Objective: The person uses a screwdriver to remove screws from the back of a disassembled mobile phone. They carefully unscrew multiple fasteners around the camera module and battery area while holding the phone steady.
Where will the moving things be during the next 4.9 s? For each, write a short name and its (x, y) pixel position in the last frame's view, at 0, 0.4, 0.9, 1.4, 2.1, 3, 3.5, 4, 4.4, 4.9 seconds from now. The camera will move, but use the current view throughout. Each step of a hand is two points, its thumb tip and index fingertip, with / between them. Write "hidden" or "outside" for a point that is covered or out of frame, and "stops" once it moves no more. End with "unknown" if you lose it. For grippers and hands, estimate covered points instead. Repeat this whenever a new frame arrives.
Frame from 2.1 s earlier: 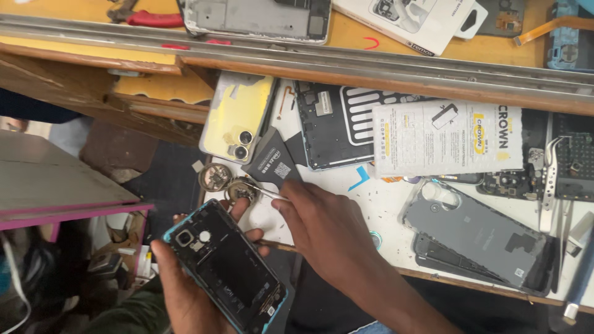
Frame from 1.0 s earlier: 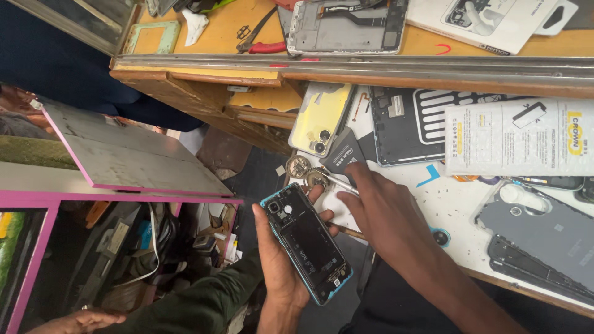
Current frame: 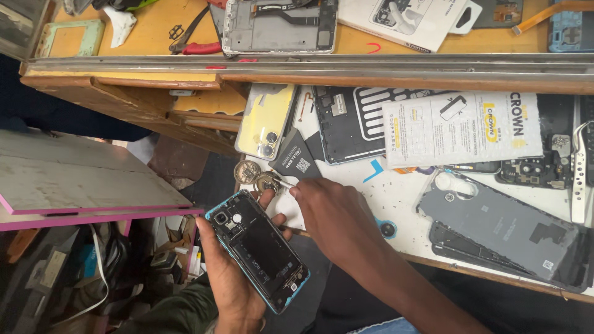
blue phone with exposed back: (257, 250) (248, 225) (244, 216) (238, 183) (240, 177) (275, 182) (290, 170) (303, 168) (300, 171) (278, 167)
silver screwdriver with red cap: (288, 185) (283, 167) (295, 165) (417, 180) (312, 152) (341, 161) (362, 145) (367, 132) (344, 131) (320, 127)
left hand: (194, 223)/(247, 193) (187, 199)/(238, 173) (185, 187)/(238, 165) (193, 160)/(237, 147) (206, 154)/(250, 144) (244, 157)/(291, 150) (259, 144)/(306, 140) (278, 143)/(320, 142) (274, 145)/(318, 145) (252, 144)/(294, 140)
right hand: (295, 195)/(302, 195) (283, 176)/(293, 167) (294, 175)/(301, 165) (410, 178)/(416, 176) (313, 156)/(319, 150) (343, 158)/(354, 156) (364, 142)/(377, 138) (369, 129)/(379, 126) (344, 133)/(351, 127) (321, 128)/(328, 122)

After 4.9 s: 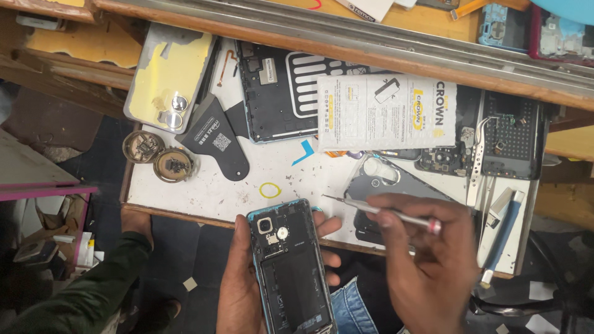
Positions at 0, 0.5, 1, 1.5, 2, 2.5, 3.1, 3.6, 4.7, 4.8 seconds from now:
blue phone with exposed back: (291, 273) (290, 286) (286, 305) (280, 299) (285, 294) (281, 296) (284, 302) outside (196, 324) (198, 321)
silver screwdriver with red cap: (386, 212) (404, 241) (398, 257) (386, 254) (381, 258) (363, 271) (359, 272) (335, 316) (279, 247) (284, 249)
left hand: (234, 220)/(317, 215) (226, 228)/(314, 222) (224, 241)/(316, 238) (224, 237)/(309, 235) (231, 238)/(310, 232) (237, 242)/(307, 242) (241, 252)/(311, 249) (216, 283)/(291, 264) (138, 269)/(224, 254) (140, 264)/(224, 252)
right hand: (389, 214)/(407, 207) (416, 237)/(450, 235) (404, 257)/(441, 255) (391, 256)/(425, 253) (382, 258)/(414, 258) (355, 263)/(377, 263) (337, 276)/(366, 250) (310, 314)/(347, 291) (277, 252)/(293, 247) (278, 252)/(298, 248)

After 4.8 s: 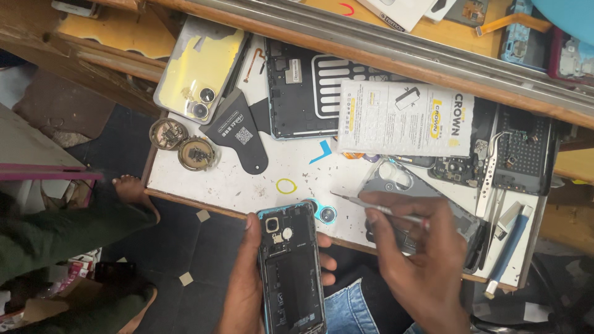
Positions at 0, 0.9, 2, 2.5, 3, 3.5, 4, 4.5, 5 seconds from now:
blue phone with exposed back: (291, 272) (324, 270) (328, 275) (325, 271) (328, 264) (332, 256) (328, 262) (310, 257) (310, 255)
silver screwdriver with red cap: (382, 210) (420, 245) (415, 248) (409, 245) (409, 238) (411, 246) (396, 259) (375, 245) (378, 240)
left hand: (244, 218)/(309, 217) (269, 217)/(346, 206) (277, 227)/(348, 216) (277, 222)/(351, 223) (282, 220)/(346, 212) (291, 217)/(350, 217) (290, 223)/(341, 219) (272, 211)/(327, 212) (272, 210)/(326, 207)
right hand: (376, 213)/(397, 208) (424, 239)/(443, 231) (417, 244)/(437, 236) (410, 243)/(430, 235) (410, 234)/(428, 227) (406, 241)/(432, 239) (384, 256)/(406, 249) (366, 253)/(382, 240) (364, 250)/(385, 235)

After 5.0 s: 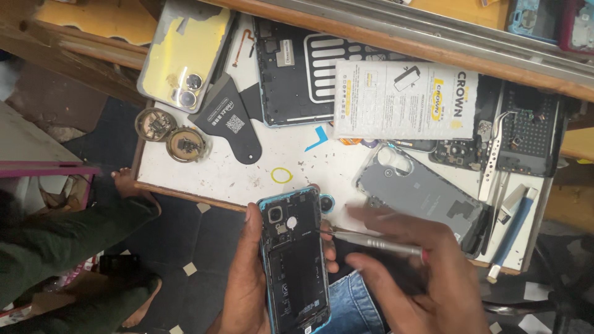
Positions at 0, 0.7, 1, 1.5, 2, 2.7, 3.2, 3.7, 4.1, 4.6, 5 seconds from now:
blue phone with exposed back: (294, 262) (257, 248) (226, 245) (217, 227) (266, 246) (284, 245) (280, 250) (290, 251) stops
silver screwdriver with red cap: (379, 243) (385, 221) (319, 173) (325, 168) (376, 198) (365, 197) (365, 203) (396, 196) (389, 199) (390, 197) (387, 203)
left hand: (245, 208)/(314, 200) (200, 194)/(277, 192) (162, 189)/(244, 187) (155, 175)/(238, 169) (206, 186)/(298, 182) (265, 192)/(307, 193) (285, 208)/(311, 205) (294, 205)/(317, 198) (295, 208)/(317, 200) (297, 211)/(318, 205) (300, 214)/(319, 207)
right hand: (361, 256)/(387, 236) (350, 209)/(377, 210) (310, 175)/(323, 176) (323, 168)/(341, 166) (384, 195)/(400, 192) (370, 195)/(386, 188) (371, 201)/(386, 194) (401, 197)/(421, 184) (393, 198)/(413, 183) (394, 199)/(413, 183) (388, 203)/(408, 190)

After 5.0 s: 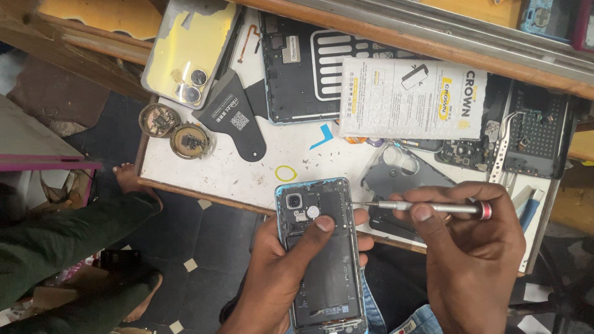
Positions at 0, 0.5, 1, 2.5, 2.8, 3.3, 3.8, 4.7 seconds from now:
blue phone with exposed back: (320, 259) (320, 264) (315, 263) (335, 263) (333, 261) (329, 255) (325, 254) (316, 279)
silver screwdriver with red cap: (423, 206) (429, 208) (433, 212) (463, 251) (456, 249) (448, 242) (442, 240) (422, 256)
left hand: (329, 217)/(346, 208) (329, 221)/(343, 210) (330, 226)/(292, 165) (350, 232)/(363, 222) (348, 232)/(363, 220) (346, 226)/(360, 211) (341, 227)/(355, 210) (333, 248)/(288, 172)
right hand: (424, 206)/(447, 192) (425, 212)/(463, 194) (430, 212)/(470, 203) (447, 247)/(503, 225) (439, 246)/(493, 226) (433, 239)/(484, 220) (422, 234)/(462, 222) (398, 258)/(410, 237)

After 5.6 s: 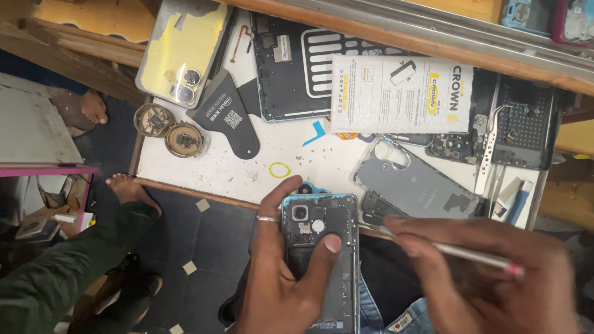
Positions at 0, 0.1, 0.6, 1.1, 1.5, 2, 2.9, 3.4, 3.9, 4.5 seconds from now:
blue phone with exposed back: (320, 271) (326, 264) (346, 252) (359, 243) (370, 241) (368, 242) (362, 247) (363, 248) (356, 245) (343, 245)
silver screwdriver with red cap: (444, 249) (461, 244) (461, 235) (462, 225) (461, 221) (455, 220) (449, 200) (449, 198) (447, 201) (417, 215)
left hand: (335, 238)/(300, 181) (338, 230)/(304, 172) (362, 228)/(316, 165) (369, 224)/(328, 159) (377, 229)/(338, 157) (374, 232)/(334, 158) (367, 241)/(343, 167) (367, 242)/(341, 168) (360, 242)/(335, 170) (345, 241)/(327, 172)
right hand: (412, 244)/(408, 235) (435, 230)/(431, 230) (461, 215)/(498, 209) (460, 210)/(493, 203) (464, 206)/(495, 197) (458, 206)/(488, 195) (456, 191)/(477, 177) (456, 188)/(477, 178) (446, 187)/(483, 179) (391, 216)/(405, 196)

